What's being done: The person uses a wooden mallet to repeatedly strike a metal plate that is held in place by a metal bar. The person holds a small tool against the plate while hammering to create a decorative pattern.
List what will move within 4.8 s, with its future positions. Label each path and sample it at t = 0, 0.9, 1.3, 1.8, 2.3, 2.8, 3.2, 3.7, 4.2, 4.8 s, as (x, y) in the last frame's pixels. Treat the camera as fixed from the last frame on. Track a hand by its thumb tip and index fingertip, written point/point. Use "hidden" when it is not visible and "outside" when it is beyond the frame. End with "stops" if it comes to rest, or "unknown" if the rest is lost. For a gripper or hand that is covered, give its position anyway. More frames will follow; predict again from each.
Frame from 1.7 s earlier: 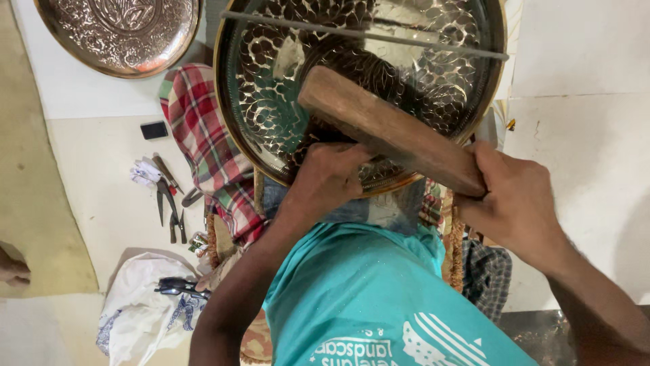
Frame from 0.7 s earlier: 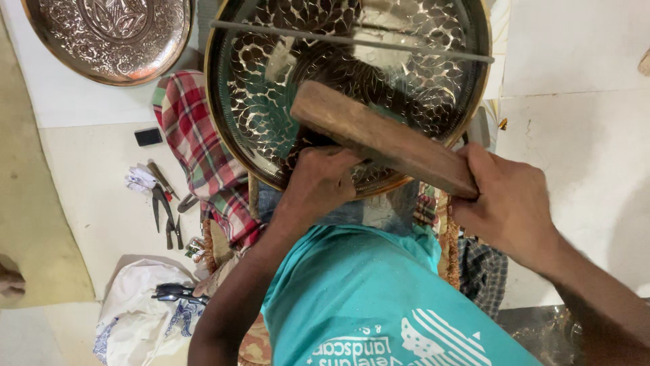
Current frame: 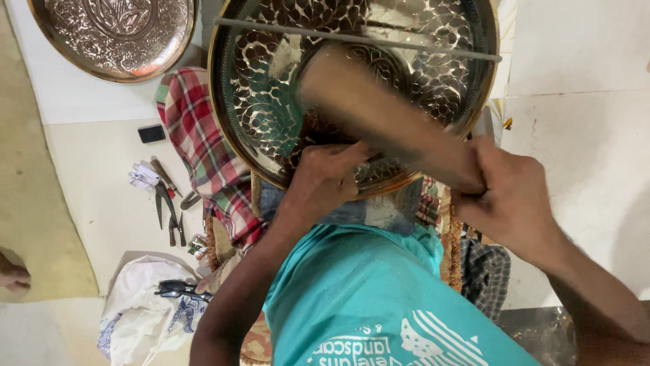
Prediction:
long wooden mallet: (394, 122) (409, 110) (481, 89) (439, 87) (432, 100) (436, 133) (597, 137) (545, 224) (457, 172) (415, 124)
small metal chisel: (372, 158) (384, 152) (384, 155) (387, 157) (388, 160) (340, 163) (189, 152) (152, 222) (374, 160) (395, 173)
left hand: (351, 168)/(375, 145) (349, 168)/(378, 143) (350, 168)/(377, 146) (352, 169)/(380, 147) (351, 173)/(382, 149) (330, 155)/(345, 142) (203, 144)/(178, 132) (182, 220)/(148, 208) (354, 169)/(379, 151) (366, 179)/(390, 163)
right hand: (459, 191)/(472, 163) (445, 192)/(455, 163) (447, 182)/(462, 170) (458, 190)/(470, 162) (452, 198)/(464, 170) (442, 206)/(457, 183) (459, 178)/(476, 165) (409, 220)/(430, 209) (415, 228)/(435, 216) (461, 220)/(482, 175)

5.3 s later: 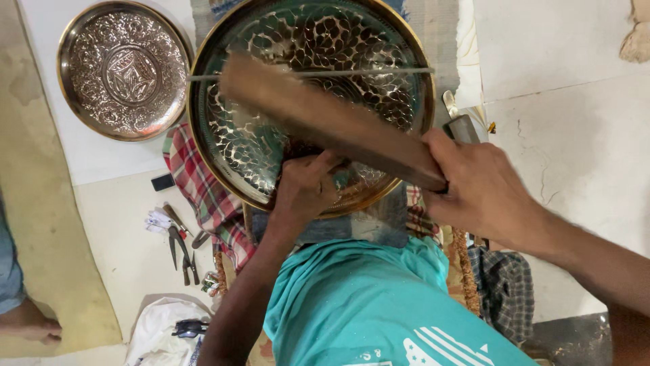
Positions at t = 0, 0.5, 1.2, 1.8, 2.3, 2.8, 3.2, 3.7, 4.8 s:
long wooden mallet: (335, 122) (348, 120) (353, 137) (395, 100) (336, 126) (348, 104) (340, 105) (328, 112) (360, 79)
small metal chisel: (342, 164) (346, 157) (342, 156) (339, 155) (330, 160) (335, 151) (336, 152) (329, 154) (325, 149)
left hand: (326, 168)/(341, 152) (322, 168)/(344, 145) (322, 169)/(339, 142) (311, 170)/(334, 145) (312, 164)/(332, 143) (309, 164)/(327, 142) (311, 163)/(329, 144) (306, 164)/(324, 140) (299, 163)/(318, 139)
right hand: (423, 188)/(428, 147) (433, 192)/(435, 155) (431, 188)/(439, 150) (417, 188)/(424, 155) (414, 187)/(423, 150) (406, 180)/(413, 154) (405, 178)/(415, 146) (401, 173)/(413, 140) (389, 166)/(397, 128)

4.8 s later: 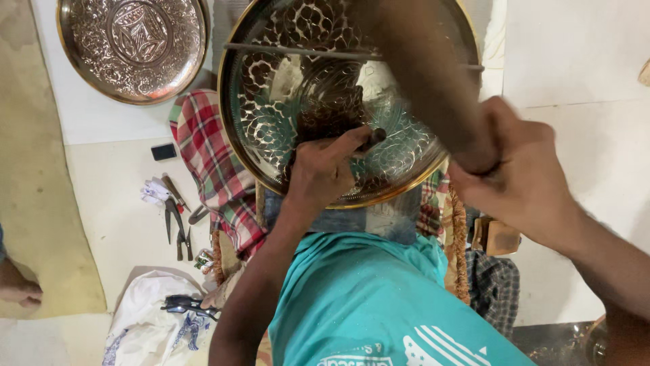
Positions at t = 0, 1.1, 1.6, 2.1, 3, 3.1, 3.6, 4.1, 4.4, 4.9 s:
long wooden mallet: (432, 71) (365, 124) (407, 97) (390, 113) (417, 127) (407, 139) (461, 147) (422, 145) (412, 145) (436, 146)
small metal chisel: (370, 140) (360, 154) (379, 142) (373, 146) (386, 148) (387, 148) (391, 148) (383, 147) (376, 149) (386, 153)
left hand: (339, 152)/(365, 129) (343, 153)/(369, 135) (346, 150)/(372, 135) (344, 160)/(376, 134) (352, 154)/(384, 137) (354, 156)/(385, 139) (353, 160)/(389, 137) (347, 161)/(388, 138) (348, 159)/(388, 134) (340, 164)/(384, 139)
right hand: (447, 166)/(462, 128) (454, 191)/(461, 143) (458, 193)/(468, 156) (454, 196)/(464, 154) (447, 207)/(461, 174) (452, 203)/(464, 175) (447, 208)/(459, 185) (445, 210)/(459, 186) (446, 213)/(461, 191) (443, 211)/(454, 187)

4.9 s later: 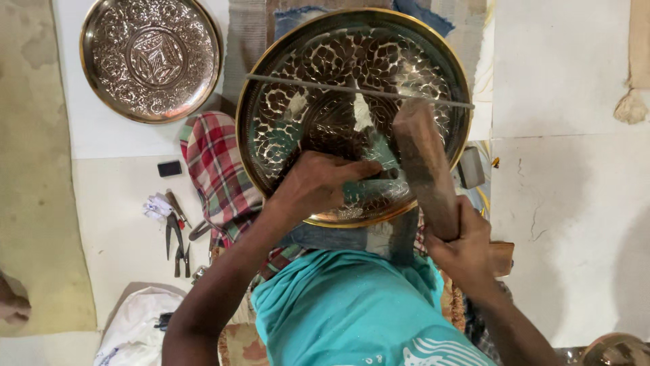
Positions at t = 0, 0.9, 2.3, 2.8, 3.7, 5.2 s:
long wooden mallet: (428, 170) (454, 164) (405, 178) (461, 179) (423, 125) (380, 149)
small metal chisel: (382, 175) (378, 182) (373, 186) (343, 164) (376, 198) (385, 197)
left hand: (340, 183)/(380, 161) (338, 193)/(375, 171) (337, 196)/(374, 174) (344, 183)/(355, 159) (366, 207)/(375, 195) (369, 207)/(386, 190)
right hand: (435, 230)/(445, 208) (429, 235)/(437, 220) (420, 240)/(431, 222) (420, 240)/(437, 230) (453, 207)/(453, 172) (464, 213)/(453, 175)

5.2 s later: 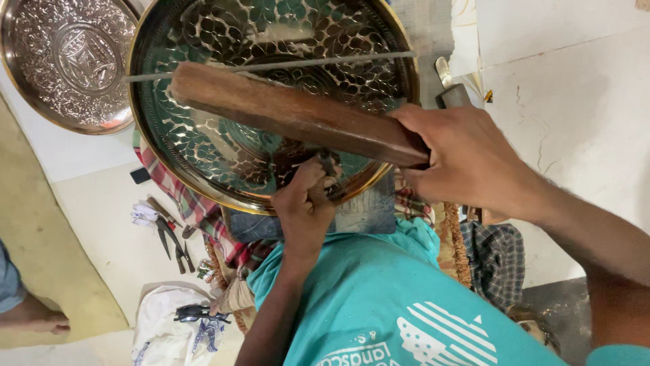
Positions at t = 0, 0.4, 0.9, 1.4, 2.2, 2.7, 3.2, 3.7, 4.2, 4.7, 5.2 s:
long wooden mallet: (301, 115) (318, 144) (317, 139) (312, 129) (310, 74) (308, 72) (327, 128) (368, 126) (380, 113) (338, 132) (367, 109)
small metal chisel: (328, 167) (331, 179) (330, 174) (333, 168) (337, 158) (336, 157) (335, 165) (298, 149) (334, 151) (327, 166) (335, 163)
left hand: (313, 181)/(326, 160) (318, 170)/(324, 158) (318, 172)/(325, 159) (316, 175)/(327, 153) (322, 182)/(329, 153) (321, 184)/(329, 156) (317, 180)/(329, 150) (302, 160)/(308, 148) (314, 171)/(324, 141) (311, 182)/(325, 153) (311, 186)/(327, 156)
right hand: (415, 172)/(394, 129) (423, 167)/(409, 134) (427, 167)/(412, 136) (425, 170)/(419, 134) (411, 162)/(414, 120) (415, 161)/(413, 122) (425, 177)/(417, 137) (414, 187)/(425, 156) (381, 192)/(396, 171) (403, 190)/(415, 159) (402, 194)/(414, 171)

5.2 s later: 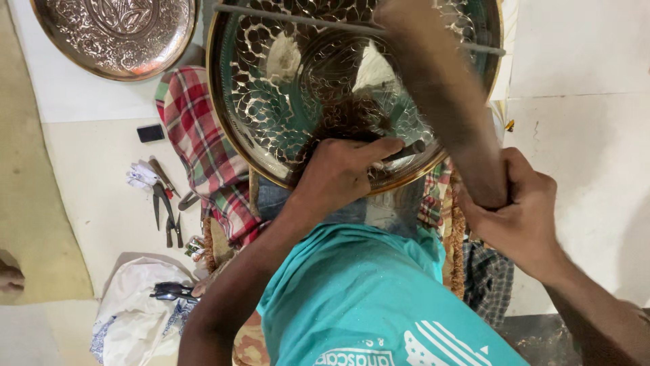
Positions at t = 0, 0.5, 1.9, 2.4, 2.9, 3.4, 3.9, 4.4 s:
long wooden mallet: (449, 102) (493, 92) (410, 130) (419, 120) (466, 125) (447, 129) (498, 111) (372, 106)
small metal chisel: (404, 151) (400, 149) (388, 159) (395, 157) (384, 143) (376, 155) (388, 150) (373, 150)
left hand: (369, 172)/(400, 142) (368, 165)/(394, 140) (367, 173)/(396, 142) (365, 175)/(399, 144) (360, 155)/(382, 128) (359, 171)/(382, 145) (356, 162)/(384, 140) (358, 151)/(385, 131)
right hand: (467, 195)/(487, 173) (459, 183)/(477, 167) (472, 202)/(492, 180) (470, 194)/(488, 177) (420, 213)/(436, 191) (417, 212)/(438, 202) (454, 181)/(479, 165) (460, 191)/(471, 163)

